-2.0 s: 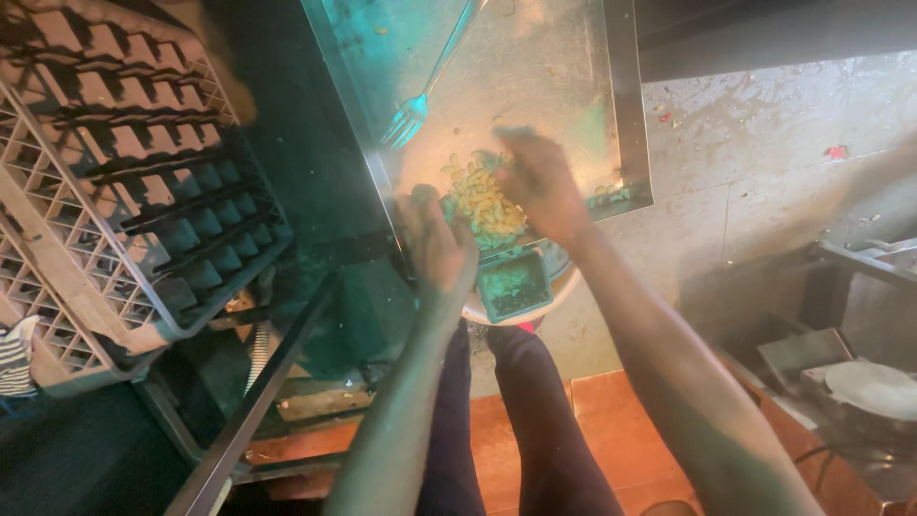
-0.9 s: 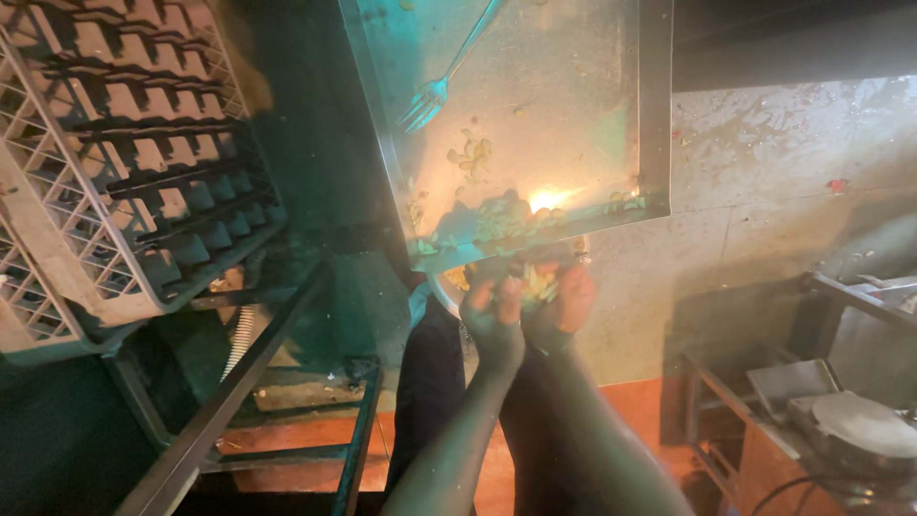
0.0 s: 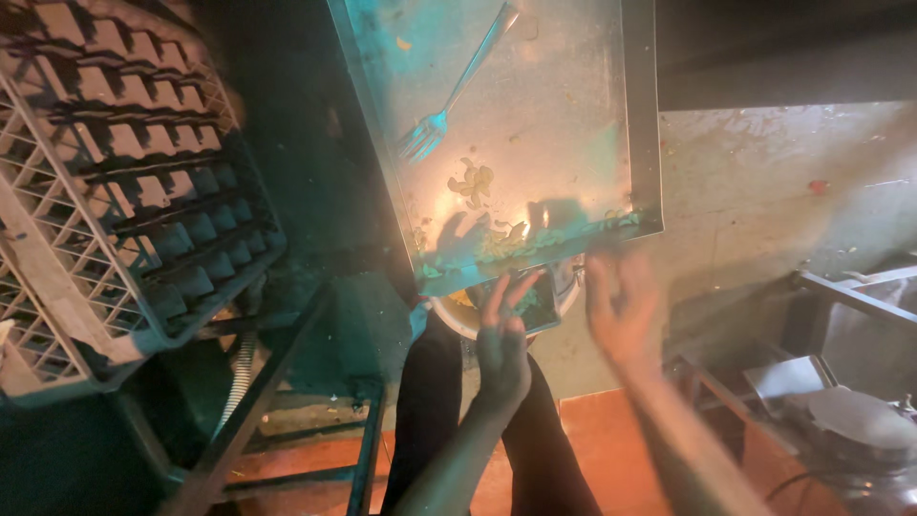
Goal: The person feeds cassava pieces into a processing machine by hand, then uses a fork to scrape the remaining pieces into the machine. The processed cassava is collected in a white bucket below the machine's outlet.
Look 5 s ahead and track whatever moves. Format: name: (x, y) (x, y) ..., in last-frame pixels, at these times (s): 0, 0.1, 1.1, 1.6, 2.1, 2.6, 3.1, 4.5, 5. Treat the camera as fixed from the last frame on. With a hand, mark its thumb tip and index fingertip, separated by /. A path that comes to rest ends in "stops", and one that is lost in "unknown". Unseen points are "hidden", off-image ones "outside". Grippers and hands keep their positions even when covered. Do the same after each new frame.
metal fork: (458, 89) (458, 89) (458, 89) outside outside stops
small cassava scraps: (490, 236) (490, 236) (442, 264) (453, 246) (492, 248) (527, 250) (502, 288) (513, 303) (513, 303)
left hand: (517, 320)/(508, 276) (520, 318)/(513, 274) (442, 160)/(424, 128) (429, 49)/(414, 32) (430, 168)/(365, 140) (410, 176)/(384, 155) (405, 167)/(371, 143) (418, 165)/(400, 163) (414, 160)/(397, 156)
right hand: (594, 264)/(592, 260) (597, 244)/(601, 229) (449, 238)/(433, 219) (396, 107)/(400, 43) (421, 275)/(401, 245) (515, 243)/(518, 245) (489, 269)/(495, 262) (491, 246)/(484, 228) (517, 239)/(518, 235)

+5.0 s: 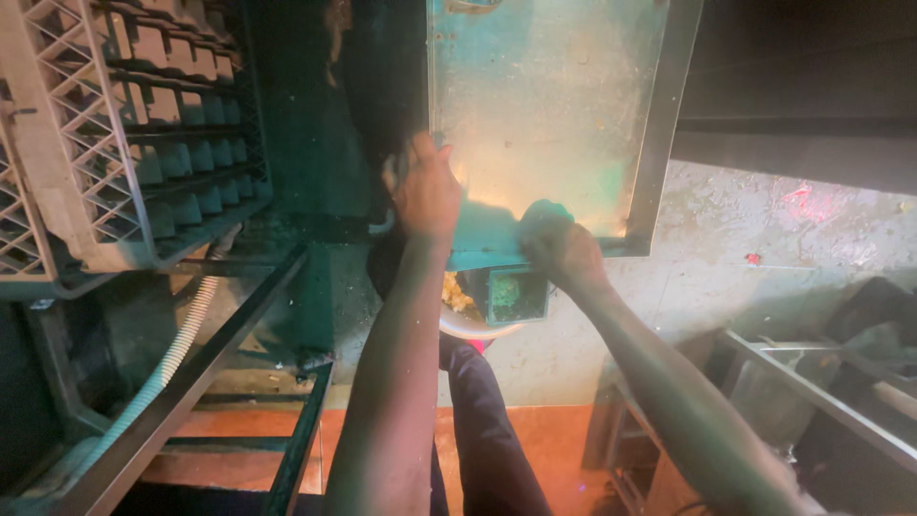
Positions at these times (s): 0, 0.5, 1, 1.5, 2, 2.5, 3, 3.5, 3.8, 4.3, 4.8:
metal fork: (476, 4) (476, 4) (476, 4) (476, 4) (476, 4) (476, 4) (476, 4) (476, 4) (476, 4) (476, 4) (541, 26)
left hand: (446, 143)/(431, 135) (449, 114)/(433, 102) (435, 146)/(426, 133) (439, 145)/(430, 139) (437, 139)/(424, 127) (440, 140)/(427, 124) (438, 145)/(427, 130) (429, 154)/(427, 135) (432, 146)/(424, 129) (450, 170)/(436, 145) (439, 211)/(418, 179)
right hand: (523, 236)/(522, 233) (506, 250)/(504, 250) (598, 241)/(591, 225) (559, 231)/(555, 222) (497, 240)/(503, 237) (493, 261)/(510, 263) (532, 304)/(528, 295) (576, 304)/(578, 298) (596, 273)/(597, 268) (603, 32)/(615, 8) (572, 57)/(578, 43)

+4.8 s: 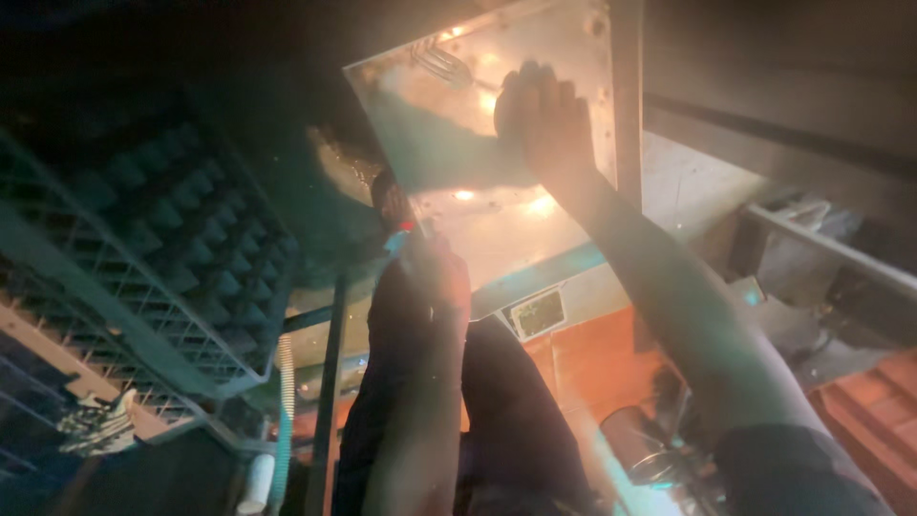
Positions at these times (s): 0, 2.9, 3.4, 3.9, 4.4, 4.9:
metal fork: (484, 85) (547, 338) (556, 334) (539, 325) (537, 327) (513, 321)
right hand: (522, 98)/(523, 88) (563, 359)/(575, 358) (573, 353)/(588, 358) (552, 344)/(559, 338) (542, 336)/(551, 337) (532, 342)/(541, 334)

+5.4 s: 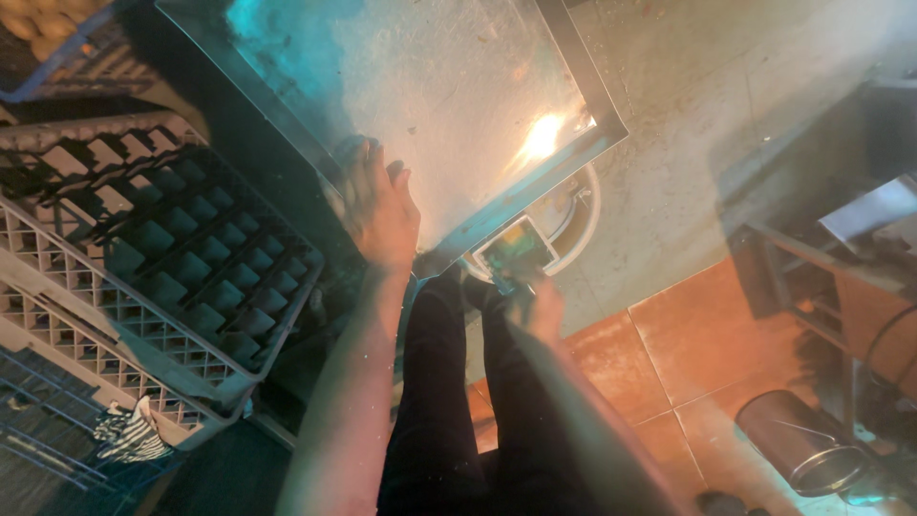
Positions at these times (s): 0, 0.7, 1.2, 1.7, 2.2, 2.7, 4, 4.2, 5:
metal fork: (509, 281) (510, 289) (503, 278) (510, 286) (526, 292) (501, 276) (503, 289) (524, 301) (529, 296)
right hand: (525, 289)/(529, 279) (523, 313)/(526, 293) (517, 287)/(520, 274) (518, 303)/(515, 293) (537, 311)/(543, 305) (516, 283)/(513, 274) (515, 302)/(521, 282) (528, 323)/(535, 314) (533, 311)/(543, 313)

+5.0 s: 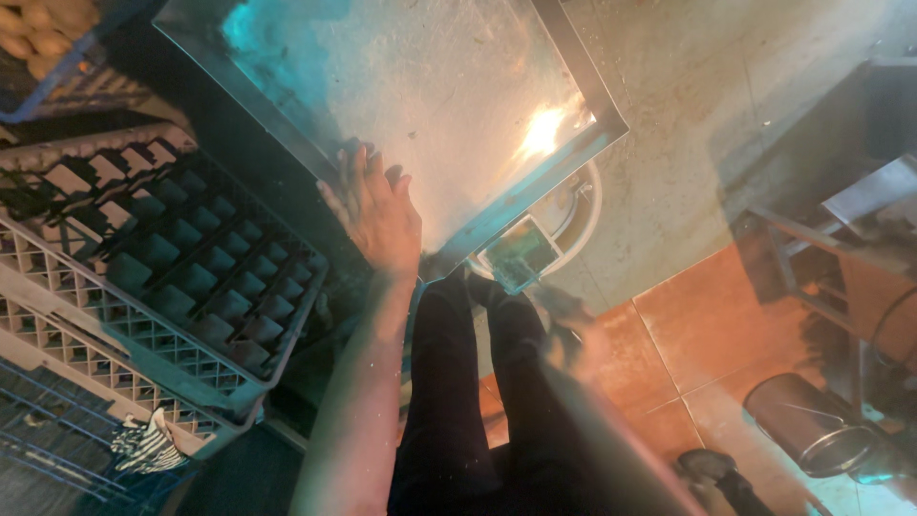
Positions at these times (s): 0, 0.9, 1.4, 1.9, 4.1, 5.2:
metal fork: (536, 294) (557, 293) (576, 295) (586, 258) (584, 308) (543, 263)
right hand: (540, 308)/(550, 310) (581, 340)/(595, 342) (599, 324)/(603, 307) (598, 296)/(600, 284) (571, 342)/(567, 338) (540, 261)/(536, 249)

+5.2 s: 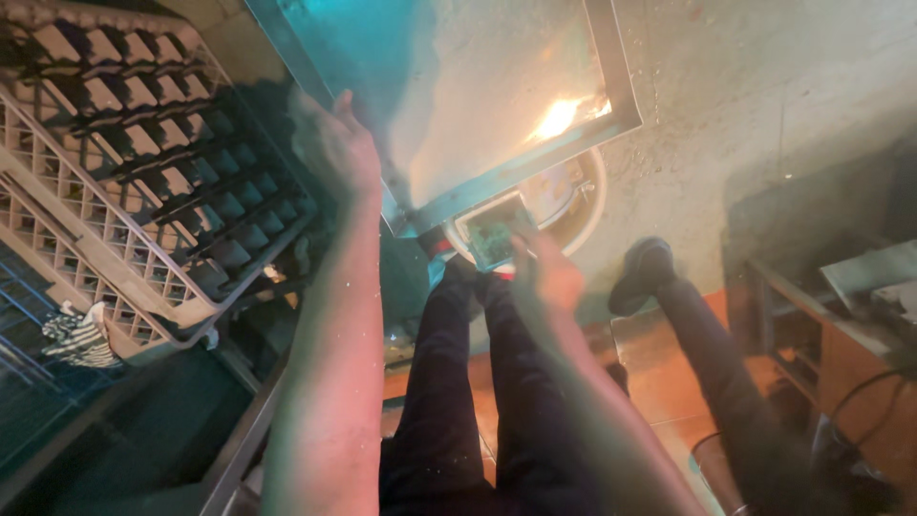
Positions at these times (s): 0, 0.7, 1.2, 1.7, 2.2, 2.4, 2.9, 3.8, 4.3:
metal fork: (521, 247) (529, 263) (533, 276) (529, 280) (537, 254) (540, 241) (522, 243) (582, 347) (522, 296)
left hand: (345, 94)/(308, 84) (351, 84)/(310, 78) (356, 82)/(318, 76) (363, 82)/(329, 79) (335, 172)/(309, 152) (402, 311)/(398, 290) (532, 316)/(527, 292) outside (538, 332)/(538, 311)
right hand: (518, 244)/(518, 231) (541, 301)/(524, 284) (547, 325)/(532, 315) (555, 322)/(535, 316) (566, 293)/(565, 275) (568, 298)/(567, 279) (550, 297)/(551, 288) (583, 394)/(575, 392) (532, 343)/(522, 329)

